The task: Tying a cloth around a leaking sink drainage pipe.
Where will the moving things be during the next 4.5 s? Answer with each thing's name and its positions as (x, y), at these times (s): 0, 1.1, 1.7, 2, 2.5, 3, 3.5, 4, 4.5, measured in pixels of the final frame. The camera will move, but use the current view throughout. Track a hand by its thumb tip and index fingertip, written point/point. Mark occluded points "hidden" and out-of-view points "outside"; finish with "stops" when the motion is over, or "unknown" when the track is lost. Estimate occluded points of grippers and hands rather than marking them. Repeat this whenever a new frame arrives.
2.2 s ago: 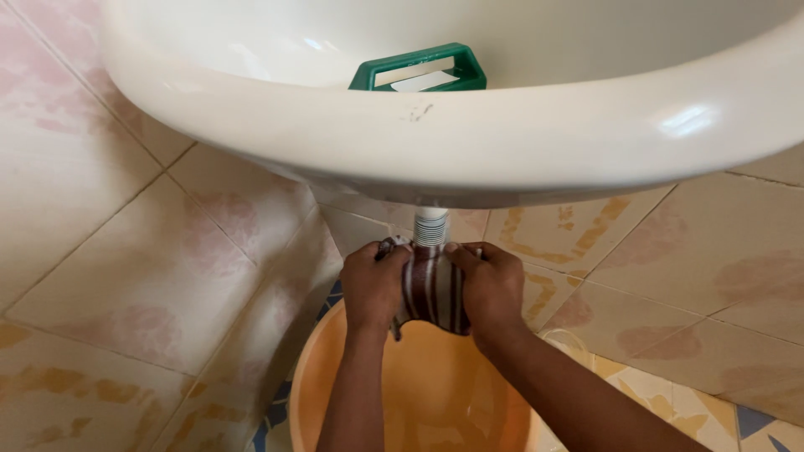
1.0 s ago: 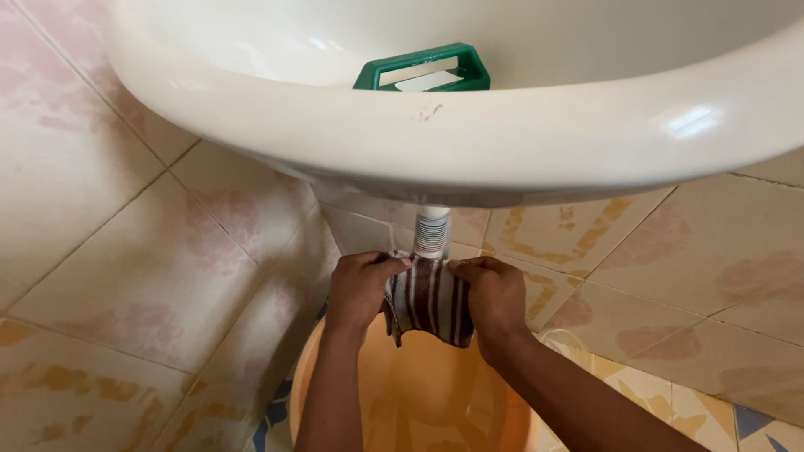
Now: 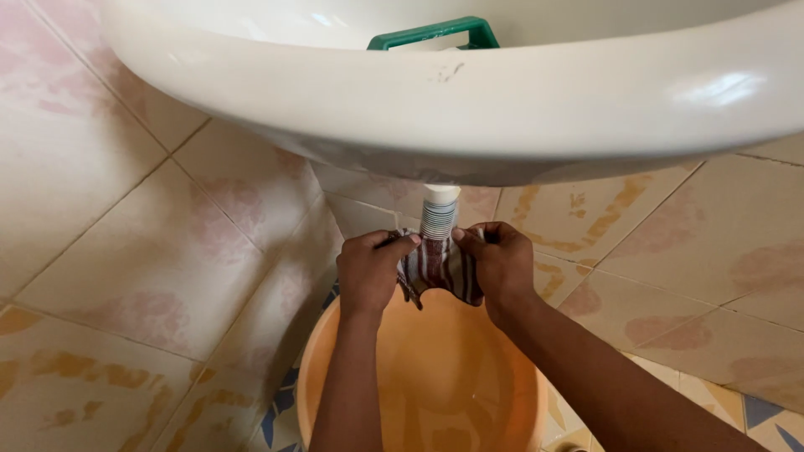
maroon and grey striped cloth: (437, 267) (436, 270) (428, 274) (423, 280) (426, 273) (426, 286) (421, 278) (425, 274) (429, 278)
left hand: (415, 237)/(409, 245) (400, 227)/(400, 225) (404, 230)/(394, 221) (402, 250)/(404, 242) (406, 237)/(402, 235) (426, 256)/(414, 218) (415, 248)/(403, 229) (414, 247)/(405, 228) (426, 255)/(417, 238)
right hand: (456, 230)/(465, 235) (449, 237)/(453, 241) (451, 252)/(450, 242) (441, 261)/(444, 243) (446, 251)/(443, 245) (439, 260)/(444, 244) (440, 255)/(445, 250) (444, 255)/(450, 249) (446, 253)/(452, 248)

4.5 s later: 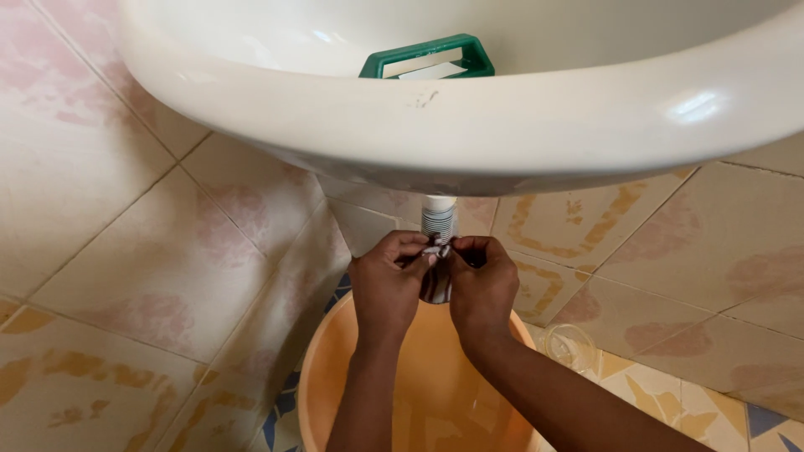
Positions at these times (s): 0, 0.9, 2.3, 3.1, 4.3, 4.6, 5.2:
maroon and grey striped cloth: (436, 276) (455, 286) (439, 266) (434, 300) (422, 300) (418, 291) (423, 276)
left hand: (433, 254)/(424, 238) (428, 254)/(415, 235) (433, 251)/(425, 232) (417, 251)/(413, 251) (414, 253)/(415, 233) (410, 256)/(416, 234) (414, 239)/(420, 226)
right hand: (452, 252)/(458, 248) (475, 236)/(480, 239) (446, 273)/(444, 242) (455, 261)/(450, 250) (438, 263)/(442, 243) (436, 268)/(434, 246) (458, 246)/(441, 231)

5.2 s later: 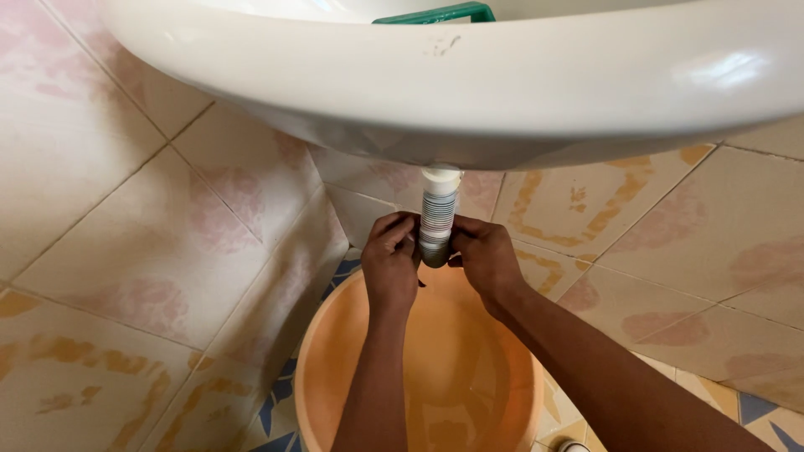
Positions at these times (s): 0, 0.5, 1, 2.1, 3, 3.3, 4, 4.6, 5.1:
maroon and grey striped cloth: (418, 267) (424, 271) (419, 254) (419, 259) (415, 251) (409, 280) (407, 289) (409, 288) (405, 295)
left hand: (409, 229)/(415, 217) (418, 237)/(417, 222) (433, 254)/(427, 216) (431, 258)/(427, 223) (406, 220)/(409, 216) (415, 236)/(414, 245) (427, 240)/(424, 223) stops
right hand: (454, 237)/(437, 221) (456, 233)/(444, 219) (463, 235)/(450, 214) (464, 232)/(456, 217) (438, 248)/(440, 220) (442, 252)/(437, 227) (439, 243)/(436, 232) (437, 239)/(436, 234) (437, 246)/(434, 233)

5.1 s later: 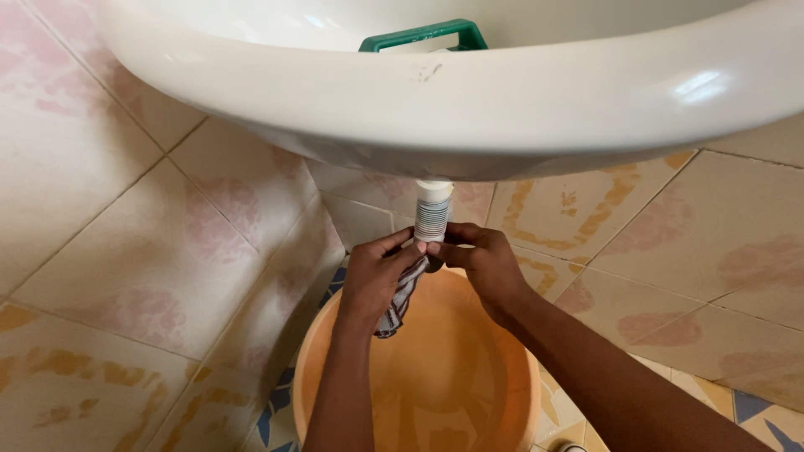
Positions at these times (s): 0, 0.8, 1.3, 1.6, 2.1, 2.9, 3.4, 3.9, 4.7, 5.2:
maroon and grey striped cloth: (401, 296) (412, 294) (418, 290) (417, 288) (403, 296) (405, 293) (401, 293) (413, 280) (406, 283) (416, 269)
left hand: (421, 243)/(422, 228) (429, 242)/(428, 223) (427, 235)/(429, 216) (426, 234)/(428, 216) (421, 242)/(425, 233) (422, 241)/(419, 219) (415, 240)/(421, 226) (438, 233)/(435, 237) (445, 240)/(436, 242) (445, 232)/(436, 228)
right hand: (432, 248)/(429, 235) (440, 245)/(435, 236) (445, 238)/(438, 231) (443, 238)/(433, 232) (438, 250)/(434, 237) (435, 247)/(426, 234) (436, 248)/(424, 239) (431, 246)/(431, 247) (426, 254)/(432, 245) (429, 257)/(431, 248)

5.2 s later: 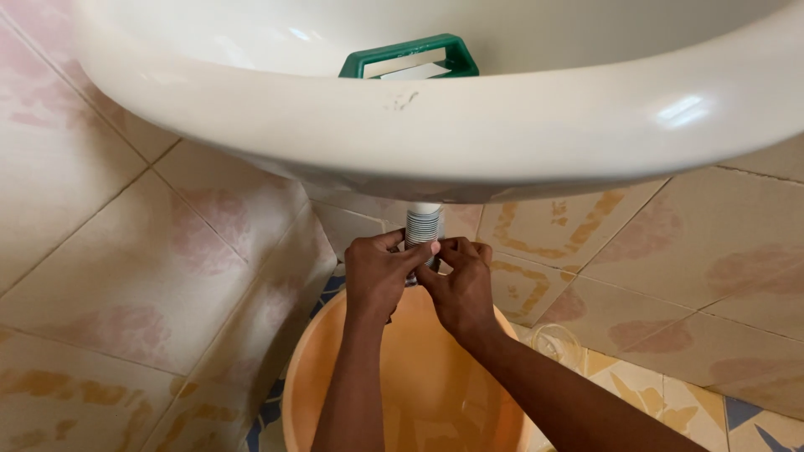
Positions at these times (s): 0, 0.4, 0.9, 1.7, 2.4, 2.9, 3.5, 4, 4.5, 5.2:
maroon and grey striped cloth: (407, 281) (402, 289) (401, 293) (401, 290) (407, 281) (402, 292) (404, 292) (394, 301) (416, 282) (415, 282)

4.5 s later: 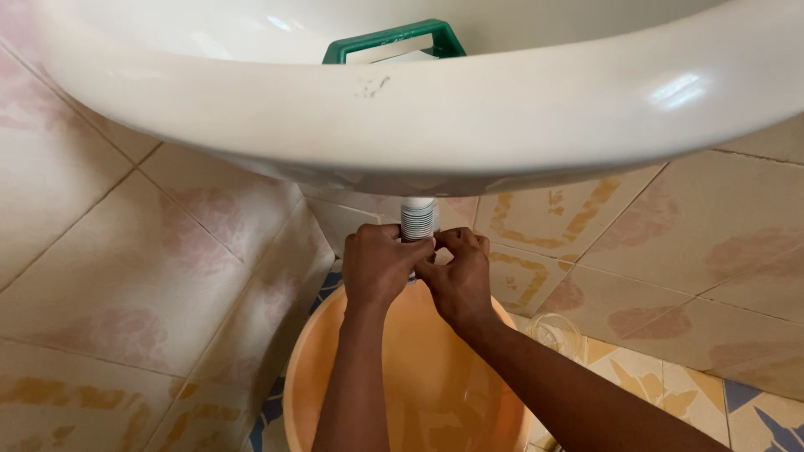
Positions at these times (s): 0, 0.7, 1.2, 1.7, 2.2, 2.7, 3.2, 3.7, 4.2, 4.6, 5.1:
maroon and grey striped cloth: (411, 276) (410, 276) (404, 283) (384, 324) (413, 285) (405, 277) (403, 278) (407, 259) (415, 271) (406, 279) (415, 280)
left hand: (431, 240)/(423, 247) (433, 237)/(421, 241) (436, 237)/(426, 245) (357, 233)/(391, 256) (410, 262)/(395, 247) (396, 255)/(396, 246) (386, 246)/(378, 246) (385, 236)/(381, 228) (408, 245)/(399, 240) (393, 242)/(393, 230) (396, 248)/(401, 229)
right hand: (420, 264)/(428, 247) (418, 266)/(430, 250) (419, 263)/(429, 246) (401, 293)/(398, 285) (442, 242)/(450, 244) (425, 263)/(429, 239) (425, 250)/(432, 254) (424, 247)/(433, 245) (433, 246)/(435, 235) (422, 262)/(429, 238) (445, 262)/(435, 242)

